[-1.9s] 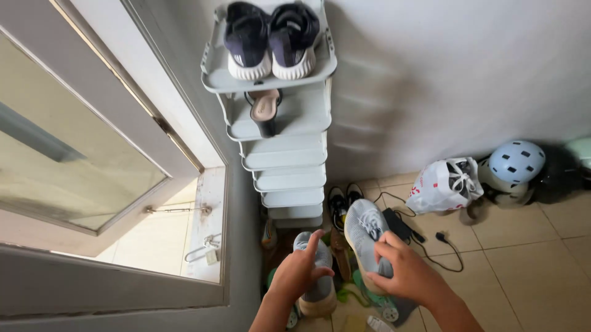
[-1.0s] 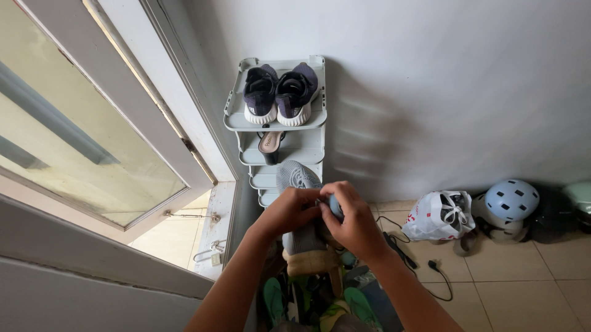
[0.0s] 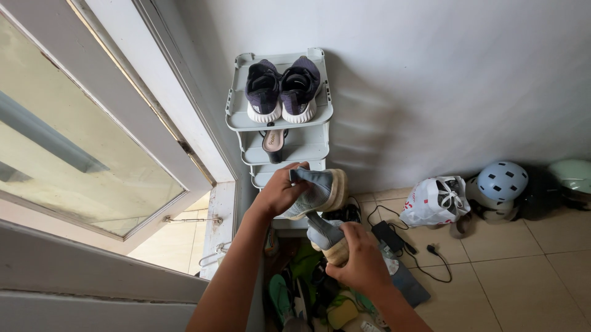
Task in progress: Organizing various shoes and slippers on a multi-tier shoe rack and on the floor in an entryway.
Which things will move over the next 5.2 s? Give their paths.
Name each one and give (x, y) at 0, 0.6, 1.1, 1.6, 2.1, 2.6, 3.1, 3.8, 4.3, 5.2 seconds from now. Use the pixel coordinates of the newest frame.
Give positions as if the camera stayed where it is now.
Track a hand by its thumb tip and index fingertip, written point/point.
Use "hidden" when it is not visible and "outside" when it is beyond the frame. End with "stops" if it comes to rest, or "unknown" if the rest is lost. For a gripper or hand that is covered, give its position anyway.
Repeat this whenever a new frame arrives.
light blue knit sneaker: (330, 237) (336, 191) (324, 199) (320, 196) (313, 178) (308, 178) (310, 173) stops
light blue knit sneaker: (314, 193) (302, 201) (286, 201) (282, 214) (274, 185) (275, 179) stops
left hand: (308, 185)/(310, 178) (291, 189)/(294, 183) (300, 206)/(302, 190) (285, 204)/(292, 197) (285, 211)/(280, 177) (275, 207)/(281, 192) (282, 187)/(284, 178) (294, 254)/(290, 229) (332, 287)/(332, 266) (350, 237)/(350, 223)
right hand: (328, 265)/(341, 224) (328, 219)/(353, 187) (318, 227)/(340, 200) (319, 224)/(338, 203) (309, 203)/(328, 183) (301, 201)/(319, 179) (305, 199)/(312, 172) (358, 269)/(366, 242) (392, 282)/(397, 257) (369, 243)/(369, 226)

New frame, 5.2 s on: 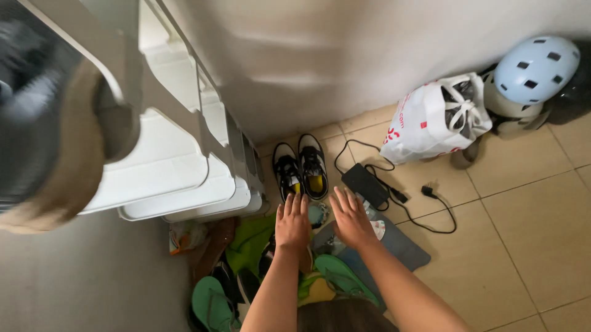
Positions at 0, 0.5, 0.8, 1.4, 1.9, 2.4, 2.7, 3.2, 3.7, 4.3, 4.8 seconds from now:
black and white sneaker: (288, 172) (288, 172) (288, 176) (300, 193) (279, 237) outside outside outside (34, 249) (106, 199) (83, 203)
black and white sneaker: (313, 166) (313, 166) (313, 171) (329, 191) (335, 226) (196, 315) outside outside (144, 233) hidden hidden
left hand: (304, 218)/(302, 195) (306, 202)/(303, 182) (302, 208)/(301, 189) (303, 223)/(305, 219) (298, 293)/(300, 286) outside outside outside (119, 264)/(121, 253) (139, 190)/(125, 170) (142, 243)/(107, 198)
right hand: (335, 222)/(331, 197) (325, 199)/(320, 178) (328, 203)/(319, 189) (335, 220)/(329, 213) (353, 278)/(344, 265) outside outside outside (203, 235)/(200, 223) (216, 192)/(221, 174) (197, 238)/(182, 182)

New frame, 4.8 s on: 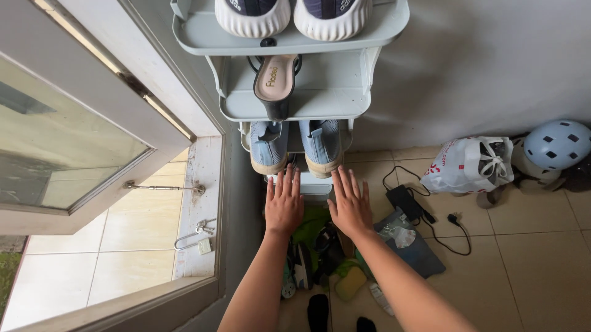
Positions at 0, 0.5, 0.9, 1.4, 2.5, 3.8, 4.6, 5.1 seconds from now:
small blue and white child's sneaker: hidden hidden hidden (316, 270) (309, 253) (314, 246) (322, 266) (307, 261)
small blue and white child's sneaker: hidden hidden (331, 238) (331, 238) (331, 238) (335, 244) (359, 263) (353, 258)
left hand: (302, 196)/(295, 170) (325, 238)/(319, 211) (325, 284)/(321, 260) (311, 271)/(308, 253) (317, 260)/(300, 257) (320, 254)/(320, 247) (334, 297)/(334, 271) (318, 296)/(322, 266)
right hand: (330, 201)/(336, 171) (363, 242)/(366, 212) (379, 278)/(379, 249) (357, 270)/(358, 246) (335, 255)/(328, 240) (335, 272)/(332, 261) (361, 306)/(353, 294) (366, 304)/(355, 293)

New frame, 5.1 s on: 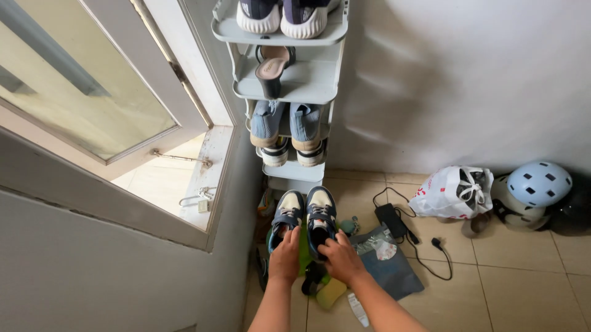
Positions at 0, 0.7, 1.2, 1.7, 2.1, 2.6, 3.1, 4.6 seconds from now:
small blue and white child's sneaker: (285, 221) (273, 198) (277, 180) (278, 178) (279, 179) (282, 173) (286, 167) (286, 167)
small blue and white child's sneaker: (320, 221) (305, 200) (306, 185) (309, 184) (308, 185) (303, 178) (306, 171) (306, 171)
left hand: (291, 251)/(297, 227) (274, 226)/(283, 207) (280, 202)/(286, 188) (284, 194)/(290, 179) (285, 191)/(290, 183) (289, 182)/(294, 171) (274, 213)/(282, 192) (280, 303)/(281, 282)
right hand: (328, 261)/(320, 251) (311, 237)/(306, 229) (310, 218)/(305, 210) (315, 203)/(311, 199) (313, 200)/(312, 197) (310, 186)/(311, 174) (316, 208)/(318, 187) (371, 303)/(373, 279)

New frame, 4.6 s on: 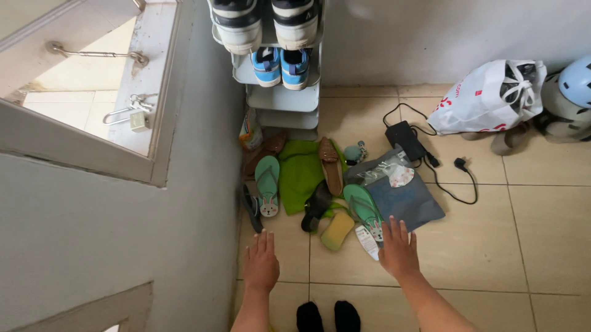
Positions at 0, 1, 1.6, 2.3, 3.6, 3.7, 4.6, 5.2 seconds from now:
green bunny flip-flop: (268, 184) (275, 191) (300, 211) (262, 235) (226, 219) (237, 205) (205, 150) (246, 119)
green bunny flip-flop: (365, 212) (361, 208) (333, 217) (331, 244) (341, 219) (331, 209) (276, 172) (292, 131)
left hand: (269, 256)/(269, 232) (285, 203)/(278, 198) (304, 215)/(301, 212) (283, 243)/(285, 222) (270, 235)/(265, 227) (277, 230)/(268, 221) (248, 185)/(244, 177) (274, 145)/(269, 138)
right hand: (381, 249)/(384, 222) (362, 205)/(367, 205) (337, 217)/(349, 212) (339, 230)/(356, 223) (356, 214)/(375, 207) (347, 211)/(364, 204) (309, 172)/(316, 171) (315, 137)/(321, 136)

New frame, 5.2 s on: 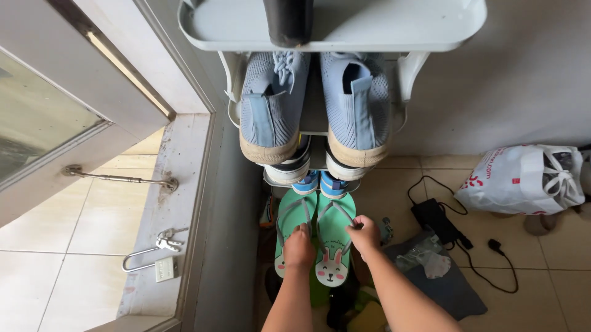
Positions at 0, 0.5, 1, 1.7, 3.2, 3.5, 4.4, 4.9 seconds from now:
green bunny flip-flop: (294, 231) (292, 199) (295, 203) (298, 196) stops
green bunny flip-flop: (334, 238) (322, 208) (320, 208) (321, 196) stops
brown pointed flat shoe: (279, 239) (279, 239) (279, 239) (290, 231) (283, 228) (288, 220) (296, 205) (297, 210)
brown pointed flat shoe: (352, 237) (352, 237) (352, 237) (359, 241) (353, 240) (352, 231) (322, 207) (326, 208)
left hand: (310, 239)/(305, 232) (307, 200)/(304, 191) (300, 218)/(279, 214) (289, 250)/(286, 240) (268, 250)/(272, 235) (279, 244)/(274, 231) (305, 218)/(295, 205) (298, 227)/(286, 218)
right hand: (346, 227)/(351, 226) (336, 189)/(341, 184) (327, 226)/(331, 225) (356, 242)/(353, 232) (356, 276)/(359, 271) (356, 263)/(354, 253) (316, 219)/(317, 213) (334, 234)/(335, 227)

